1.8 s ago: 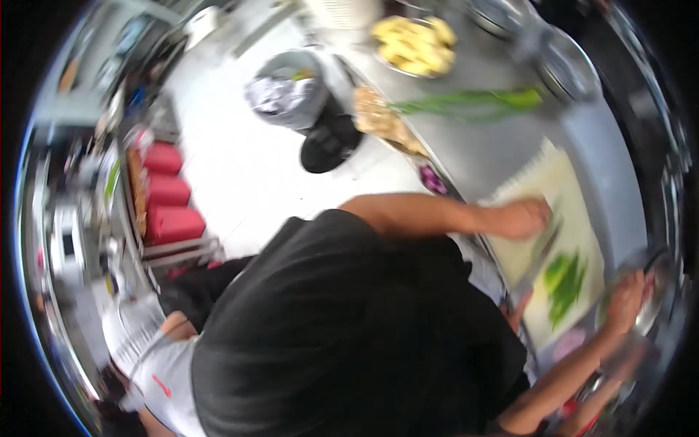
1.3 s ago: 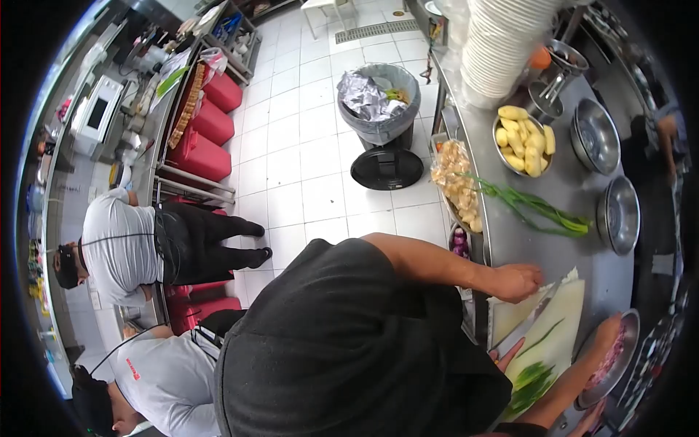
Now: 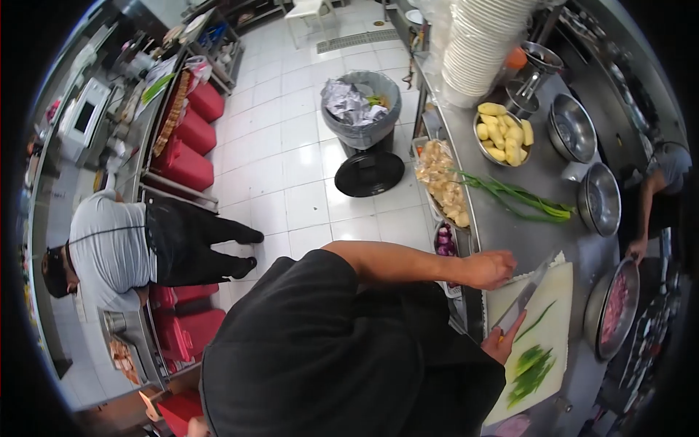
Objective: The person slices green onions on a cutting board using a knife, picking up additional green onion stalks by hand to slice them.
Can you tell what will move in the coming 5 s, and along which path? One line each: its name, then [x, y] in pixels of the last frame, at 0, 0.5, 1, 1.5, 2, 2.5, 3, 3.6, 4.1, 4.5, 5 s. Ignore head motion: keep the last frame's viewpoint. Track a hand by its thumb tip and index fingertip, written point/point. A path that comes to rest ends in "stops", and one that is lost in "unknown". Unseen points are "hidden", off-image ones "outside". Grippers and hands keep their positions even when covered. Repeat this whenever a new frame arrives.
chef's knife with orange handle: [516, 308] [529, 310] [507, 360] [498, 361] [500, 354] [500, 348] [507, 371] [496, 357] [498, 349] [508, 369] [506, 374]
short green onion piece: [536, 321] [536, 321] [536, 321] [534, 320] [537, 320] [535, 321] [538, 318] [537, 321] [536, 320] [527, 334] hidden
left hand: [502, 281]/[501, 278] [513, 282]/[511, 278] [533, 303]/[535, 304] [530, 319]/[531, 321] [530, 319]/[531, 321] [528, 318]/[530, 321] [527, 320]/[529, 324] [527, 325]/[530, 327] [526, 324]/[527, 327] [522, 332]/[526, 335] [536, 226]/[544, 220]
right hand: [501, 327]/[531, 307] [510, 326]/[536, 319] [475, 373]/[503, 372] [468, 375]/[498, 372] [472, 371]/[501, 365] [470, 365]/[502, 356] [482, 383]/[509, 378] [470, 374]/[499, 368] [471, 368]/[499, 359] [479, 384]/[507, 380] [478, 386]/[505, 383]

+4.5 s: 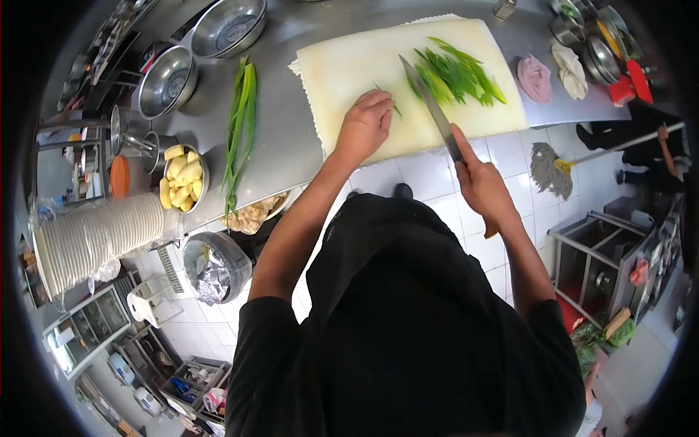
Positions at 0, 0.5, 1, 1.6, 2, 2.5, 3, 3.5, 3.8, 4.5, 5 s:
chef's knife with orange handle: [441, 122] [450, 122] [419, 141] [431, 144] [420, 120] [408, 101] [394, 97] stops
long green onion stalk: [236, 123] [236, 123] [237, 120] [220, 117] [242, 80] [304, 82] [293, 97] stops
empty steel colander: [229, 26] [229, 26] [229, 26] [229, 26] [229, 26] [229, 26] [247, 20] [234, 26] [229, 44] [215, 100] [222, 83]
steel bowl of raw meat: outside outside outside outside outside outside outside outside outside [217, 6] [196, 33]
left hand: [387, 111]/[391, 102] [259, 118]/[250, 108] [253, 85]/[245, 80] [218, 77]/[215, 75] [264, 55]/[262, 48] [292, 46]/[281, 41] [205, 50]/[217, 50] [235, 43]/[221, 71] [227, 73]/[219, 86] [216, 137]/[213, 143] [218, 119]/[213, 124]
right hand: [458, 167]/[455, 126] [464, 164]/[462, 123] [442, 185]/[437, 144] [447, 188]/[447, 147] [436, 162]/[437, 120] [424, 114]/[427, 87] outside outside outside outside [304, 1]/outside

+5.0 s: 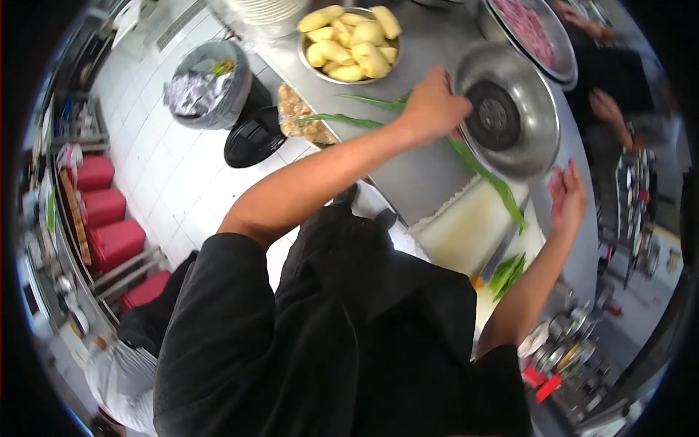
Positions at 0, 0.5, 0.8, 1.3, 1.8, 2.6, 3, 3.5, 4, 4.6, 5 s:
chef's knife with orange handle: [491, 263] [491, 263] [493, 272] [480, 291] [491, 336] [461, 337] [464, 341] [456, 347] [457, 331] [466, 310] [474, 316]
long green onion stalk: [465, 154] [465, 154] [465, 154] [458, 150] [488, 204] [494, 214] [499, 186] [498, 217] stops
empty steel colander: [507, 111] [458, 57] [469, 57] stops
left hand: [464, 105]/[449, 89] [444, 75]/[422, 67] [501, 202]/[515, 176] [483, 210]/[493, 211] [488, 262]/[498, 262] [481, 270]/[490, 269] [497, 237]/[502, 232] [483, 264]/[488, 259] stops
right hand: [566, 168]/[567, 159] [469, 303]/[483, 298] [456, 294]/[486, 289] [449, 312]/[472, 299] [463, 348]/[479, 339] [436, 353]/[445, 349] [438, 358]/[446, 354] [427, 362]/[453, 350] [429, 346]/[455, 334] [435, 329]/[464, 314] [445, 332]/[471, 320]

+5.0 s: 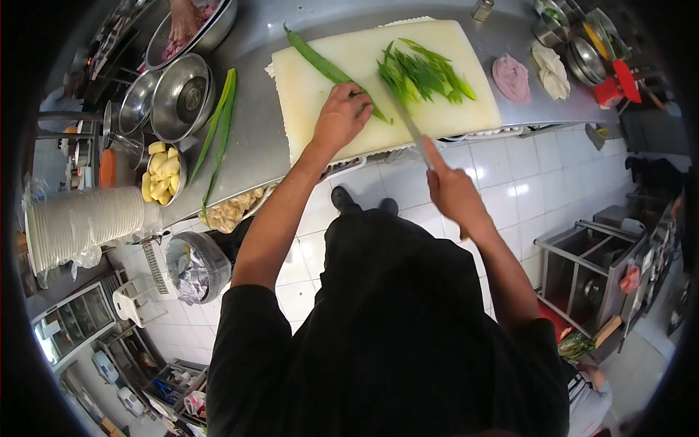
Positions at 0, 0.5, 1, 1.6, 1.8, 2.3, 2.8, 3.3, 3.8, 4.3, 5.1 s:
chef's knife with orange handle: [416, 134] [411, 149] [406, 151] [416, 121] [412, 128] [416, 151] [414, 154] [414, 145] [419, 132] [418, 158] [414, 126]
long green onion stalk: [336, 74] [342, 77] [345, 79] [338, 76] [339, 76] [345, 80] [351, 84] [344, 78] [349, 85] [347, 82] [343, 79]
left hand: [369, 107]/[368, 100] [370, 105]/[371, 100] [369, 107]/[370, 103] [369, 107]/[371, 103] [376, 113]/[377, 109] stops
right hand: [431, 177]/[428, 138] [427, 195]/[427, 154] [421, 198]/[418, 157] [432, 164]/[429, 123] [428, 170]/[425, 127] [432, 199]/[431, 156] [430, 201]/[427, 160] [433, 188]/[428, 146] [433, 165]/[429, 124] [433, 200]/[432, 158] [431, 168]/[425, 128]

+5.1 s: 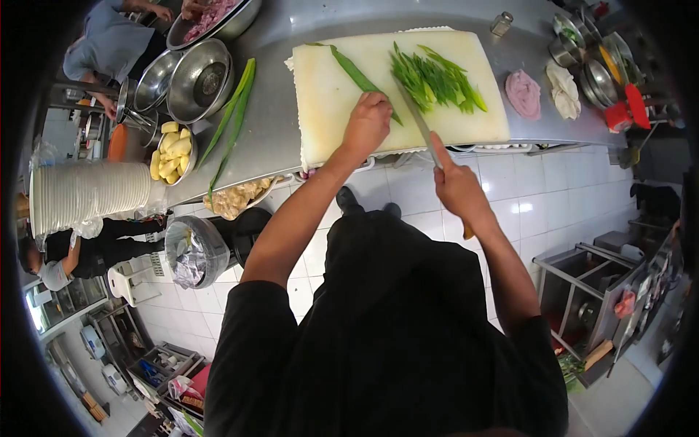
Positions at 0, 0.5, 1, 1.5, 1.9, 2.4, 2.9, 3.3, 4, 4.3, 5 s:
chef's knife with orange handle: [425, 131] [420, 145] [418, 146] [422, 148] [428, 132] [415, 147] [411, 139] [428, 131] [415, 143] [411, 136] [430, 137]
left hand: [389, 113]/[391, 111] [387, 106]/[390, 103] [388, 109]/[391, 106] [388, 108]/[388, 107] [392, 114]/[392, 112] [377, 101]/[379, 99] [378, 102]/[379, 99] [382, 106]/[384, 102] [379, 104]/[380, 102] [379, 104]/[380, 101] [382, 109]/[384, 106]
right hand: [438, 173]/[436, 134] [434, 188]/[432, 147] [434, 191]/[432, 149] [439, 190]/[435, 149] [443, 173]/[439, 132] [431, 192]/[431, 152] [425, 186]/[423, 142] [439, 171]/[439, 132] [432, 187]/[429, 146] [428, 184]/[425, 142] [443, 179]/[442, 140]

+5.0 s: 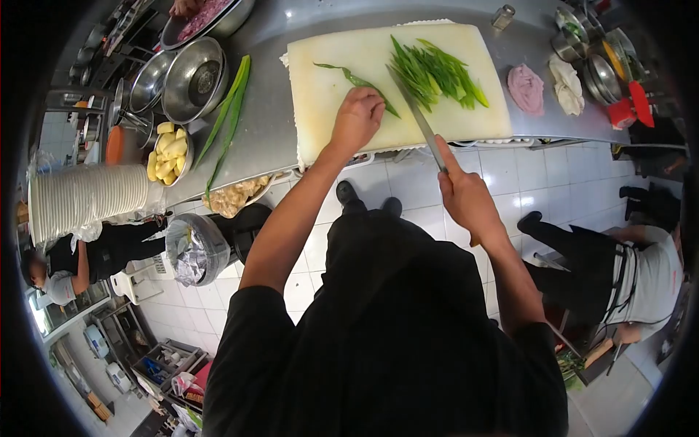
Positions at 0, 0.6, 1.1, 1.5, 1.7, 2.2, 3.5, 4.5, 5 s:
chef's knife with orange handle: [429, 134] [413, 142] [409, 136] [431, 124] [426, 136] [415, 151] [415, 147] [428, 143] [421, 144]
left hand: [379, 105]/[381, 102] [371, 94]/[372, 91] [371, 96]/[370, 92] [373, 97]/[374, 95] [388, 115]/[388, 111] [373, 99]/[374, 95] [346, 85]/[346, 78] [364, 93]/[369, 88] [226, 179]/[228, 172]
right hand: [442, 178]/[442, 137] [430, 185]/[425, 144] [425, 177]/[419, 136] [447, 164]/[443, 125] [443, 182]/[440, 139] [431, 196]/[429, 154] [430, 192]/[429, 151] [441, 187]/[442, 144] [435, 184]/[438, 143]

